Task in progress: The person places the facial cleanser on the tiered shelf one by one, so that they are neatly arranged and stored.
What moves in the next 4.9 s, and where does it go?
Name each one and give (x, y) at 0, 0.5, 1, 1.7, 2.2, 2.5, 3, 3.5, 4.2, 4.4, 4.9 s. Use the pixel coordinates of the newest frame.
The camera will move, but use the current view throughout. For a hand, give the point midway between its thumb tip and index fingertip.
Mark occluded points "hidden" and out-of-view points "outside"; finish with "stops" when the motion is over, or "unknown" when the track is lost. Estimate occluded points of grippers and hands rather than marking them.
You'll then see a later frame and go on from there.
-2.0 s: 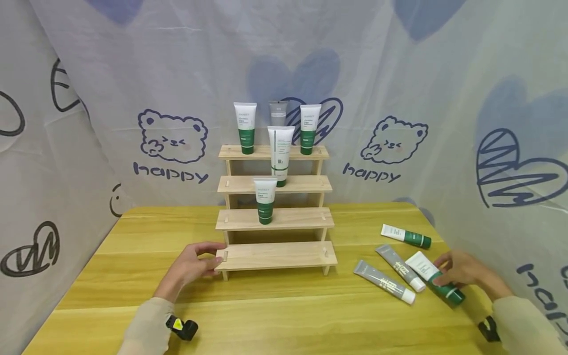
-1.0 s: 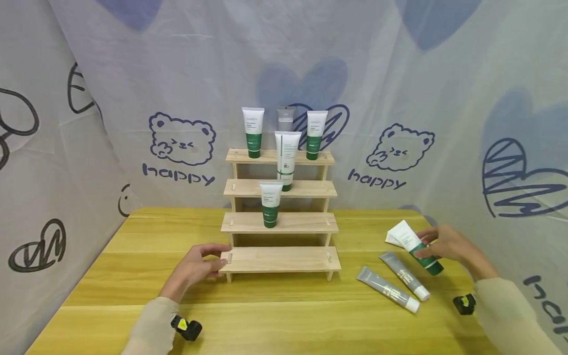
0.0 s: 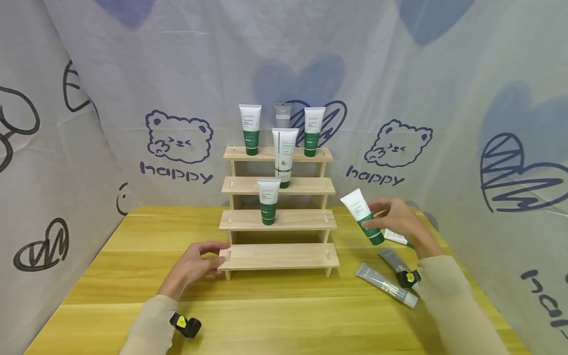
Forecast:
white and green cleanser tube: (364, 217) (347, 208) (338, 203) (328, 199) (322, 200) (319, 199) (317, 197) (313, 196) (309, 200) (307, 201) (304, 201)
right hand: (357, 214) (343, 207) (336, 201) (326, 198) (320, 199) (316, 198) (315, 195) (311, 194) (307, 197) (305, 198) (301, 199)

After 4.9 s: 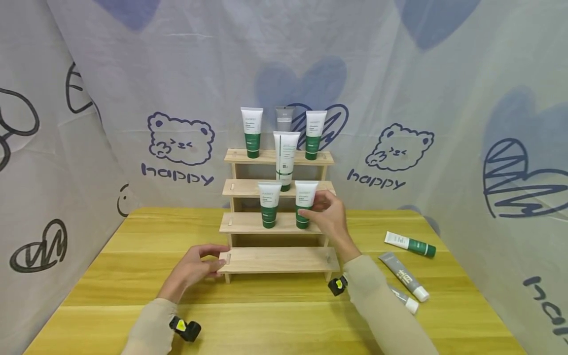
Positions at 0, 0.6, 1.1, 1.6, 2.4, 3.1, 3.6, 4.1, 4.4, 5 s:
right hand: (302, 202) (301, 203) (299, 203) (299, 203) (300, 204) (312, 205) (338, 219) (354, 240) (364, 253) (378, 271)

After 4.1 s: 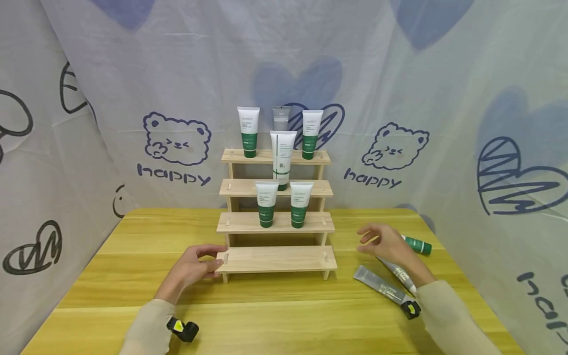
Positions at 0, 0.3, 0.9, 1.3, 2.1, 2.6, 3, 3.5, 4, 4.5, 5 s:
gray tube with white cap: (384, 288) (384, 288) (384, 288) (384, 288) (383, 287) (369, 270) (355, 256) (335, 245) (315, 237) (292, 235) (272, 238)
right hand: (351, 239) (361, 252) (375, 269) (378, 278) (376, 280) (364, 266) (350, 254) (332, 241) (314, 235) (291, 234) (273, 235)

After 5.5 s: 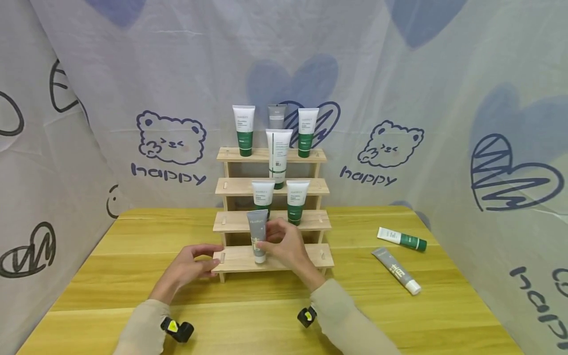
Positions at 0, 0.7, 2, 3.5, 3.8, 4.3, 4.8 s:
gray tube with white cap: (258, 237) (248, 239) stops
right hand: (260, 233) (250, 235) (247, 239) (287, 231) (322, 223) (357, 219) (383, 224)

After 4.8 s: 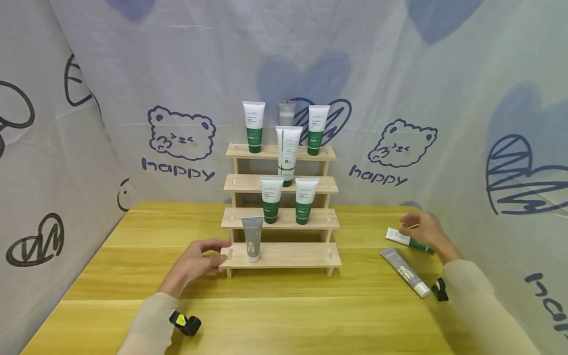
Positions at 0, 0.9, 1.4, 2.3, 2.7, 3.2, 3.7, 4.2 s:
white and green cleanser tube: (409, 241) (411, 240) (411, 241) (403, 232) (393, 228) (377, 225) (359, 228) (345, 231)
right hand: (392, 225) (411, 235) (409, 243) (398, 236) (387, 232) (369, 230) (351, 232) (336, 236)

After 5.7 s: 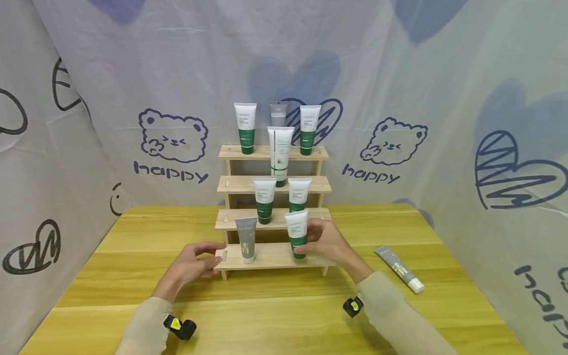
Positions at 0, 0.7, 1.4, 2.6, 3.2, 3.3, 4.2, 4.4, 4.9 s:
white and green cleanser tube: (298, 235) (286, 237) (281, 239) stops
right hand: (294, 238) (283, 240) (278, 241) (275, 243) (291, 236) (299, 235) (378, 238) (388, 245) (398, 260)

